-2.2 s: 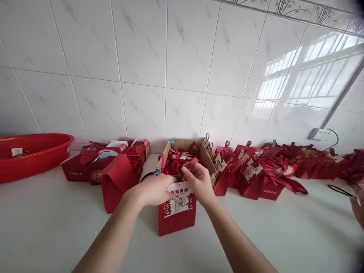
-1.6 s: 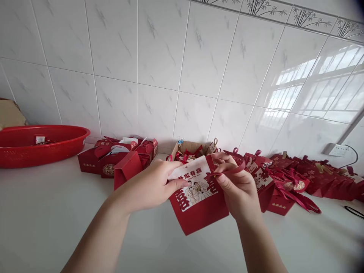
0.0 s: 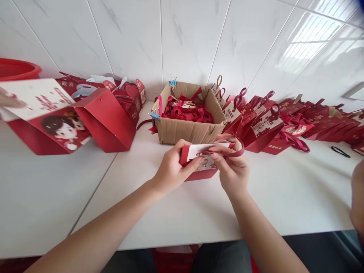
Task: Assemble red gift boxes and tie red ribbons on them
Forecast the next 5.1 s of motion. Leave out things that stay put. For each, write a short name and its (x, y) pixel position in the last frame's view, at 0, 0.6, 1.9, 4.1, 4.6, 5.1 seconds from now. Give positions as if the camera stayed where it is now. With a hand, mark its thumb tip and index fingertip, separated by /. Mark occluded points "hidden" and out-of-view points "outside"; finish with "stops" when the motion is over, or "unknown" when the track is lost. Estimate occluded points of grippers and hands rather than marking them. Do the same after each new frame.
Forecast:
red gift box with printed wedding card: (200, 162) (207, 161) (191, 208) (216, 180) (223, 183) (210, 181)
red ribbon loop: (234, 150) (238, 153) (225, 161) (226, 157) (226, 155) (228, 154)
left hand: (202, 158)/(195, 154) (206, 177)/(201, 165) (204, 174)/(205, 178) unknown
right hand: (212, 153)/(210, 152) (215, 164)/(229, 157) (222, 183)/(223, 169) (220, 182)/(221, 157) (226, 177)/(221, 156) (220, 176)/(221, 157)

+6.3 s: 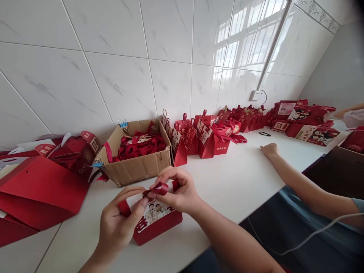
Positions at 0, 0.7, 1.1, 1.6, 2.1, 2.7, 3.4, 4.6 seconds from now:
red gift box with printed wedding card: (155, 214) (153, 214) (154, 215) (160, 208) (209, 166) (199, 153) (200, 145) (197, 148)
red ribbon loop: (159, 189) (155, 181) (158, 188) (165, 176) (217, 139) (201, 128) (202, 124) hidden
plain red gift box: (43, 193) (43, 193) (43, 193) (43, 193) (43, 193) (43, 193) (43, 193) (35, 197)
left hand: (144, 198)/(147, 197) (143, 196)/(145, 195) (144, 198)/(147, 196) (153, 195)/(154, 184) (177, 218)/(177, 196) (178, 219)/(178, 197) (177, 220)/(176, 198) (43, 200)/outside
right hand: (146, 207)/(159, 185) (145, 205)/(151, 190) (147, 209)/(153, 194) (167, 213)/(167, 187) (210, 175)/(216, 171) (198, 160)/(205, 159) (194, 152)/(202, 150) unknown

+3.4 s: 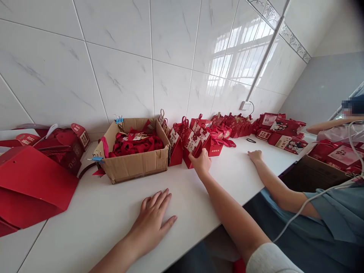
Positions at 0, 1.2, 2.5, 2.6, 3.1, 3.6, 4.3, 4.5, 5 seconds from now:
plain red gift box: (37, 186) (22, 189) (164, 197) (166, 199) (164, 200) (137, 204) (138, 204) (139, 203) (135, 206)
white and red printed wedding card: hidden hidden hidden hidden hidden hidden (129, 140) (132, 139) (136, 117)
left hand: (173, 215)/(172, 196) (32, 192)/outside (155, 185)/(138, 173) (154, 185)/(150, 180) (156, 184)/(154, 182) (125, 188)/(128, 188) (123, 189)/(130, 192) stops

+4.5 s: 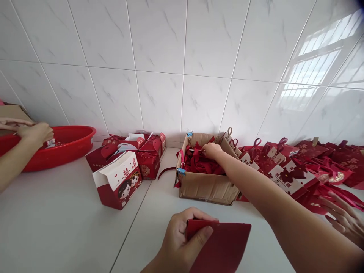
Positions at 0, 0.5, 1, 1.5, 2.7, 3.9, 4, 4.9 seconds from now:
plain red gift box: (221, 246) (215, 251) (221, 259) (224, 259) (225, 259) (218, 259) stops
white and red printed wedding card: (199, 150) (218, 134) (238, 221) (225, 243) (225, 244) (221, 244) stops
left hand: (213, 227)/(213, 227) (212, 228)/(213, 225) (207, 228)/(210, 223) (217, 238)/(206, 201) (215, 231)/(211, 222) (218, 231)/(208, 234) stops
right hand: (202, 153)/(203, 150) (228, 132)/(227, 131) (266, 212)/(260, 211) (240, 230)/(235, 225) (234, 231)/(234, 228) unknown

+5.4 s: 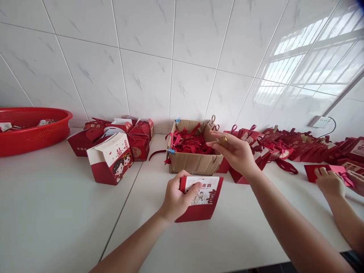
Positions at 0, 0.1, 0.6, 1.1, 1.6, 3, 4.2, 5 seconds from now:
plain red gift box: (199, 200) (199, 200) (201, 197) (204, 196) (225, 208) (228, 208) (221, 207) (220, 210)
white and red printed wedding card: (201, 190) (201, 190) (202, 189) (204, 189) (225, 201) (226, 198) (222, 198) (220, 202)
gold ribbon loop with brass pin: (222, 139) (232, 153) (234, 177) (234, 179) (227, 183) (228, 182) (245, 192) (223, 194)
left hand: (201, 183)/(192, 186) (201, 182)/(192, 185) (201, 182)/(192, 185) (202, 182)/(194, 185) (211, 177)/(220, 192) (221, 181)/(216, 173) (220, 188)/(210, 189) (219, 192)/(214, 192)
right hand: (216, 146)/(211, 134) (227, 155)/(218, 149) (231, 181)/(234, 176) (234, 181)/(236, 178) (230, 186)/(229, 190) (229, 182)/(233, 187) (247, 189)/(246, 190) (228, 191)/(226, 194)

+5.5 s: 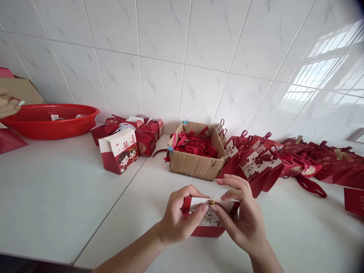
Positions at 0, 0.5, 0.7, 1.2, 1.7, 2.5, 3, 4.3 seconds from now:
plain red gift box: (207, 218) (204, 206) (204, 207) (202, 211) (203, 208) (204, 208) (203, 207) (196, 209)
white and red printed wedding card: (208, 213) (204, 209) (204, 209) (202, 215) (205, 212) (204, 209) (201, 208) (194, 215)
gold ribbon loop with brass pin: (212, 202) (208, 213) (208, 213) (205, 217) (207, 216) (207, 209) (214, 212) (222, 217)
left hand: (208, 208)/(207, 204) (209, 218)/(202, 214) (204, 213)/(201, 212) (201, 221)/(201, 216) (205, 223)/(200, 216) (208, 217)/(203, 209) (204, 208)/(202, 205) (207, 218)/(205, 213)
right hand: (217, 203)/(223, 203) (207, 215)/(211, 204) (208, 215)/(211, 204) (204, 220)/(211, 216) (209, 218)/(217, 221) (210, 213)/(214, 214) (224, 220)/(224, 206) (218, 205)/(206, 191)

